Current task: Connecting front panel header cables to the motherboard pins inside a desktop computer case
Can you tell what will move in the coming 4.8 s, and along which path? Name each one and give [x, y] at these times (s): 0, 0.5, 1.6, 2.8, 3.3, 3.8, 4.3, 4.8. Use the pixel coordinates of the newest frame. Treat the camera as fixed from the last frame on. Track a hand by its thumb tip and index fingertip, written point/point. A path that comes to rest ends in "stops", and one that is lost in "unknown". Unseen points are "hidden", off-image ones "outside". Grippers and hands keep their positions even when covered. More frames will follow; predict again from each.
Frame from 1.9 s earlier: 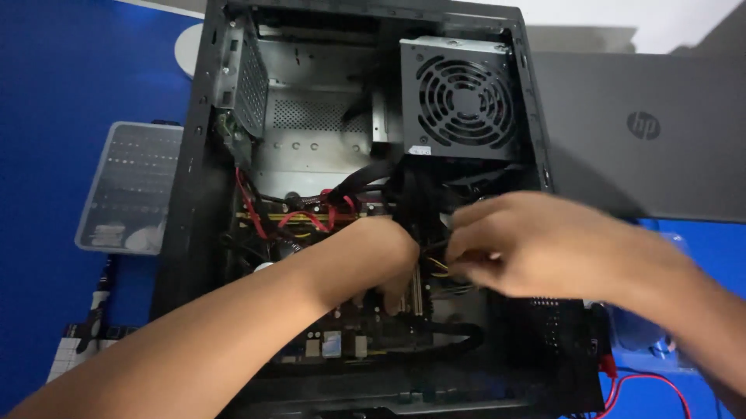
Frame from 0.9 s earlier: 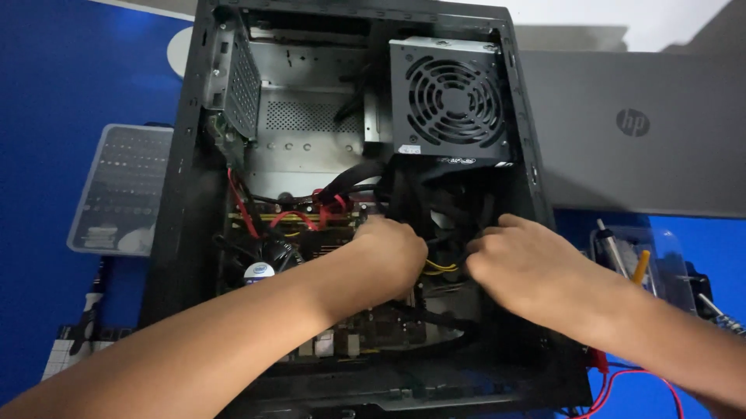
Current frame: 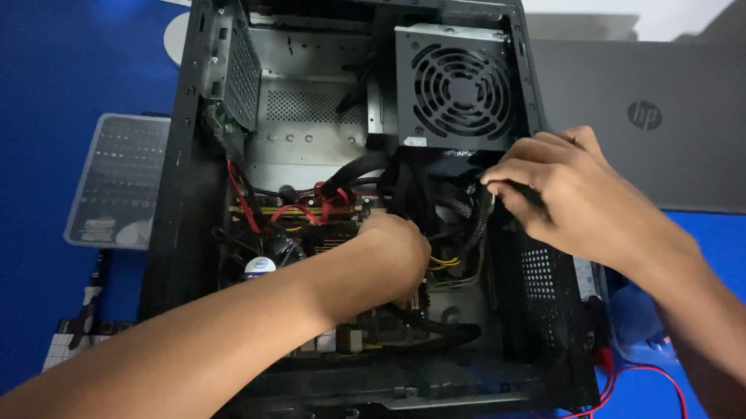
black sleeved power cable with yellow wires: [464, 334] [464, 334] [466, 326] hidden [439, 305] [441, 286] [446, 308] [449, 295]
bundle of flat black power cables: [414, 198] [414, 171] [414, 168] [410, 202] [429, 186] [452, 168] [420, 163] [414, 175]
left hand: [403, 298]/[405, 262] [479, 263]/[451, 230] [467, 245]/[445, 221] [457, 330]/[440, 319] [460, 235]/[406, 246] [457, 241]/[406, 235] [425, 270]/[399, 255] [398, 276]/[377, 263]
right hand: [498, 196]/[485, 186] [505, 237]/[488, 233] [494, 276]/[482, 270] [470, 244]/[453, 231] [452, 275]/[470, 258] [460, 250]/[494, 262] [450, 300]/[490, 277] [452, 273]/[505, 277]

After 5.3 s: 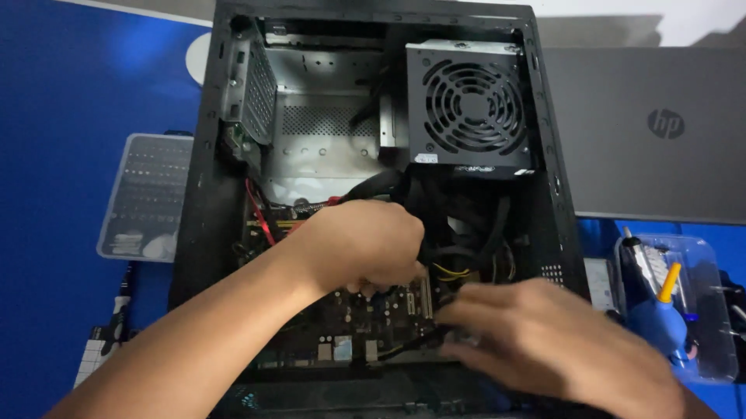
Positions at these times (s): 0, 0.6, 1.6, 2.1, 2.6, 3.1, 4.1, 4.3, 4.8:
black sleeved power cable with yellow wires: [434, 335] [434, 341] [443, 274] [460, 238] [500, 195] [516, 210] [515, 228] [501, 234] [501, 235]
bundle of flat black power cables: [425, 207] [423, 208] [423, 208] [423, 208] [423, 208] [423, 208] hidden hidden [423, 261]
left hand: [418, 270]/[372, 293] [392, 321]/[383, 321] [344, 297]/[353, 304] [374, 237]/[397, 258] [478, 196]/[482, 174] [503, 201]/[516, 187] [490, 205]/[519, 206] [483, 210]/[513, 216] [458, 234]/[428, 210]
right hand: [447, 347]/[434, 326] [434, 350]/[442, 336] [446, 294]/[453, 296] [506, 235]/[498, 245] [538, 206]/[523, 228] [532, 222]/[524, 203] [520, 240]/[517, 191] [511, 242]/[496, 203] [489, 241]/[497, 239]

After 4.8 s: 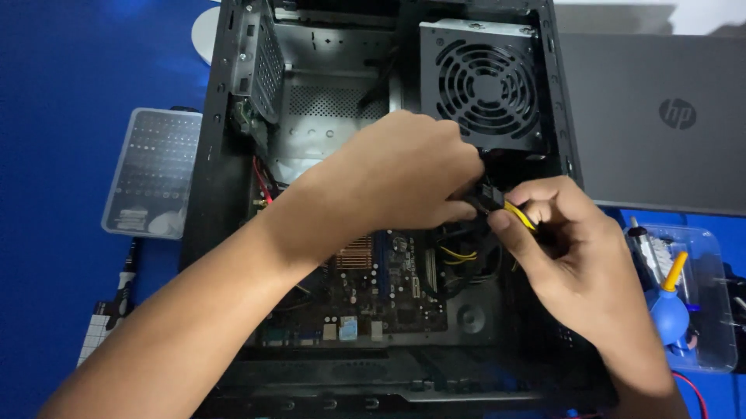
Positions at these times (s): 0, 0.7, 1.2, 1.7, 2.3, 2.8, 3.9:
black sleeved power cable with yellow wires: [513, 212] [495, 243] [469, 324] [459, 316] [458, 293] [456, 297] [462, 331]
bundle of flat black power cables: [434, 236] [433, 200] [450, 190] [465, 199] [472, 206] [471, 209] [464, 210]
left hand: [469, 212]/[439, 187] [418, 261]/[395, 240] [429, 241]/[402, 231] [450, 235]/[431, 215] [453, 235]/[434, 208] [447, 232]/[434, 207] [447, 233]/[432, 206]
right hand: [501, 217]/[509, 215] [481, 253]/[461, 237] [460, 341]/[473, 335] [460, 334]/[495, 338] [467, 321]/[487, 332] [454, 326]/[455, 316] [455, 340]/[435, 344]

